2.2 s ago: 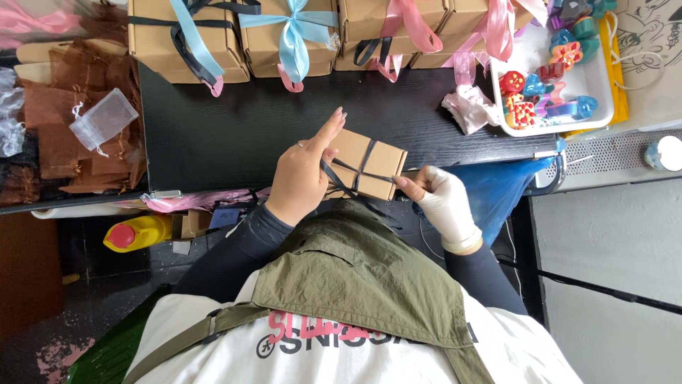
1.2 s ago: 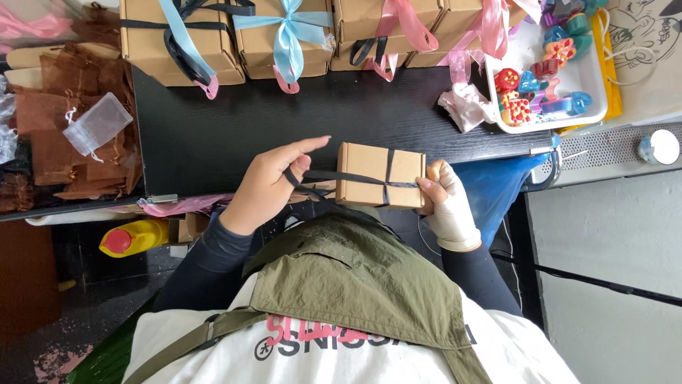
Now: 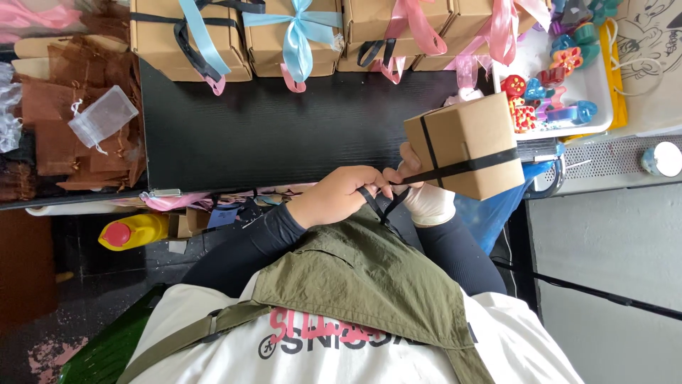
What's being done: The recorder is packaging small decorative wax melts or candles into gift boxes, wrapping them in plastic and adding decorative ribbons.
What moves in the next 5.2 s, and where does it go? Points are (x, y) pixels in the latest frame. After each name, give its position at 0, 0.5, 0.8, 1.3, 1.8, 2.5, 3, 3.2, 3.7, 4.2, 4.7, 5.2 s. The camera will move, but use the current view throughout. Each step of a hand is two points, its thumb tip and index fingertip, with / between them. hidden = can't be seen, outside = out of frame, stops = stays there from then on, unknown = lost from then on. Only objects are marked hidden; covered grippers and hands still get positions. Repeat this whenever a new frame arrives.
small closed cardboard gift box: (465, 146) (463, 136) (442, 144) (355, 160) (346, 160) (346, 155) (353, 158) stops
black satin ribbon: (437, 173) (436, 161) (423, 161) (358, 176) (348, 168) (350, 157) (357, 153) (373, 156) (365, 145) (350, 148) (353, 146) (356, 147)
left hand: (377, 188)/(385, 194) (371, 193)/(387, 192) (350, 213)/(378, 196) (346, 172)/(332, 134) (337, 163)/(312, 110) (339, 156)/(307, 99) (353, 142)/(329, 99) (376, 182)/(362, 167) (378, 192)/(383, 164) (211, 87)/(214, 86) (342, 152)/(328, 145) (350, 156)/(341, 143)
right hand: (441, 144)/(426, 158) (439, 140)/(423, 146) (426, 151)/(429, 142) (398, 169)/(422, 151) (387, 162)/(404, 150) (389, 151)/(417, 148) (384, 145)/(400, 145) (384, 144)/(399, 143) (385, 144)/(400, 142) (384, 143)/(396, 142) (386, 143)/(396, 142) (390, 139)/(405, 138)

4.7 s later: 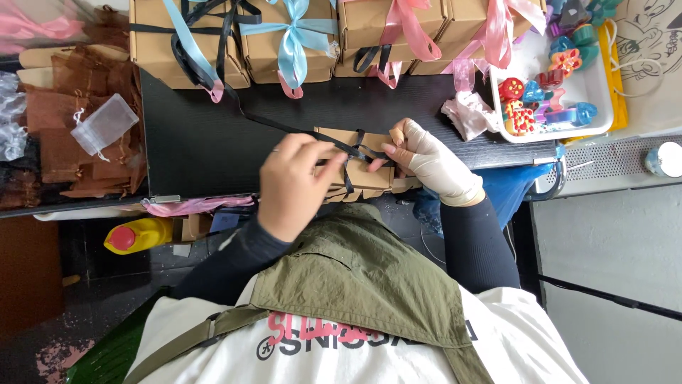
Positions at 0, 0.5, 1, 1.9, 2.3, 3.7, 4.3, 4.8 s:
small closed cardboard gift box: (354, 160) (355, 159) (360, 161) (360, 158) (363, 159) (354, 144) (362, 149) (362, 154)
black satin ribbon: (353, 151) (356, 152) (359, 152) (366, 145) (366, 147) (349, 146) (358, 151) (370, 157)
left hand: (342, 157)/(328, 150) (349, 161)/(341, 149) (363, 164)/(350, 164) (363, 156)/(359, 154) (386, 170)/(352, 159) (315, 160)/(302, 169) (327, 161)/(310, 168) (327, 165)/(313, 176)
right hand: (385, 148)/(395, 147) (389, 145)/(403, 144) (382, 92)/(395, 80) (380, 177)/(401, 152) (471, 201)/(465, 172) (383, 135)/(398, 131) (387, 152)/(395, 131) (400, 143)/(411, 134)

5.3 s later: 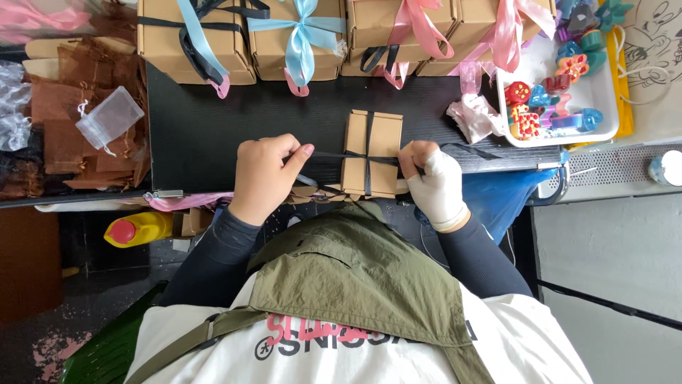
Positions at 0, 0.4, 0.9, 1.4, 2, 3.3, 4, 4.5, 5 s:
small closed cardboard gift box: (371, 154) (369, 153) (368, 154) (367, 155) (363, 157) (367, 154) (371, 170) (369, 171) (364, 161)
black satin ribbon: (368, 158) (364, 158) (358, 157) (357, 161) (364, 158) (378, 156) (367, 176) (365, 180) (365, 168)
left hand: (311, 146)/(296, 157) (308, 141)/(294, 155) (301, 195)/(297, 202) (342, 191)/(350, 177) (358, 163)/(377, 145) (363, 173)/(394, 156) (364, 171)/(374, 162) (362, 174)/(377, 169) (364, 168)/(358, 141)
right hand: (402, 152)/(413, 150) (401, 176)/(388, 162) (389, 178)/(376, 160) (393, 175)/(381, 150) (397, 171)/(381, 145) (408, 142)/(414, 114) (397, 184)/(426, 170) (373, 171)/(405, 147) (375, 170)/(400, 151)

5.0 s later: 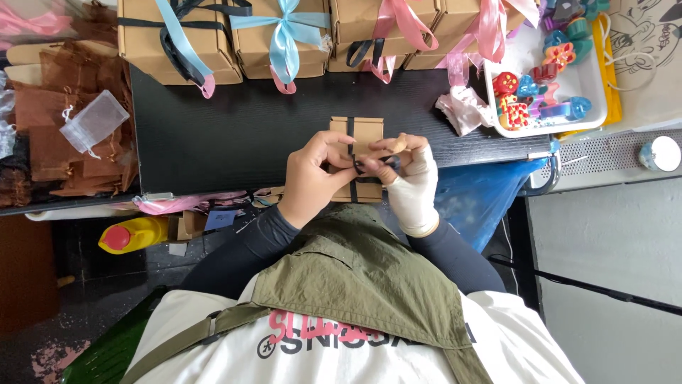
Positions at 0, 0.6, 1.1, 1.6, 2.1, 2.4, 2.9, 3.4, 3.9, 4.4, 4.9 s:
small closed cardboard gift box: (356, 159) (368, 153) (368, 149) (368, 149) (369, 148) (369, 146) (370, 147) (369, 148) (368, 152) (359, 145) (362, 144)
black satin ribbon: (357, 165) (364, 160) (368, 153) (367, 155) (369, 154) (370, 153) (371, 153) (370, 155) (369, 157) (356, 148) (360, 147)
left hand: (357, 166)/(349, 138) (319, 165)/(305, 147) (324, 155)/(321, 143) (328, 162)/(323, 155) (331, 163)/(327, 155) (334, 164)/(329, 157) (333, 165)/(331, 161) (329, 164)/(328, 158) (327, 156)/(325, 148) (319, 157)/(317, 152) (357, 203)/(338, 111)
right hand: (368, 167)/(392, 147) (405, 149)/(425, 139) (430, 114)/(445, 95) (427, 128)/(446, 106) (431, 131)/(449, 120) (435, 135)/(447, 114) (414, 149)/(435, 135) (401, 156)/(406, 142) (417, 156)/(420, 139) (456, 127)/(476, 120) (405, 162)/(425, 133)

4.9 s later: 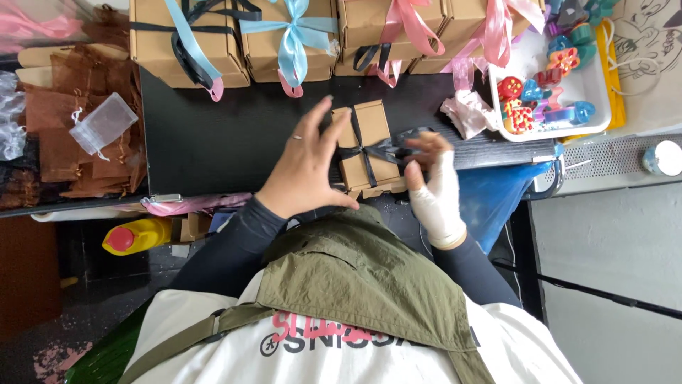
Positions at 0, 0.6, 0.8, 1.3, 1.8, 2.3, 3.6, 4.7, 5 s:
small closed cardboard gift box: (365, 146) (260, 109) (251, 27) (295, 1) (300, 22) stops
black satin ribbon: (363, 149) (260, 109) (250, 25) outside (316, 14) stops
empty cardboard box with hinged lid: hidden hidden hidden hidden (398, 185) (408, 182) (421, 218) (325, 111) (329, 120)
left hand: (360, 205)/(342, 114) (322, 135)/(236, 115) (326, 51)/(241, 29) (345, 29)/outside (283, 145)/(251, 124) (272, 147)/(241, 123) (274, 145)/(259, 130) (322, 143)/(308, 89) (319, 151)/(309, 140)
right hand: (408, 164)/(428, 135) (443, 144)/(447, 129) (434, 146)/(439, 133) (436, 157)/(440, 149) (401, 190)/(405, 187) (380, 201)/(396, 175) (453, 238)/(436, 187) (479, 195)/(513, 190) (447, 206)/(447, 209)

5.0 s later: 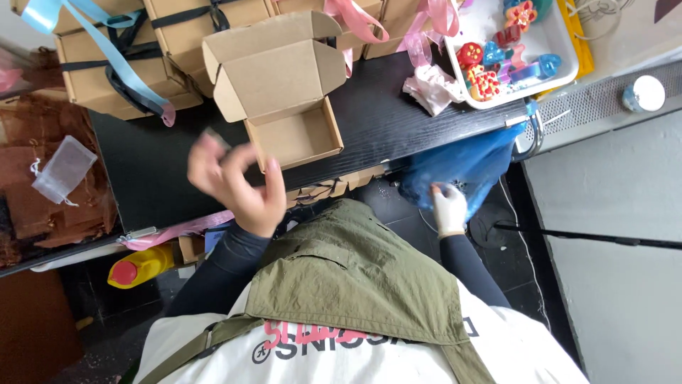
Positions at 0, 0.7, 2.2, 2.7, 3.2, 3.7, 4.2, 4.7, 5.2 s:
clump of black and white shredded paper: hidden (405, 189) (406, 194) (402, 183) (402, 193) (432, 185) (402, 186) (501, 174) (478, 172)
left hand: (272, 160)/(257, 152) (390, 198)/(385, 182) (389, 205)/(394, 176) (398, 211)/(390, 171) (396, 204)/(387, 193) (389, 200)/(386, 191) (398, 201)/(395, 191) (393, 203)/(389, 201) (393, 207)/(400, 172)
right hand: (433, 186)/(435, 189) (412, 179)/(411, 181) (425, 199)/(418, 179) (414, 178)/(412, 164) (395, 204)/(402, 186) (456, 178)/(450, 170) (411, 176)/(405, 175) (507, 161)/(504, 161) (511, 156)/(481, 168)

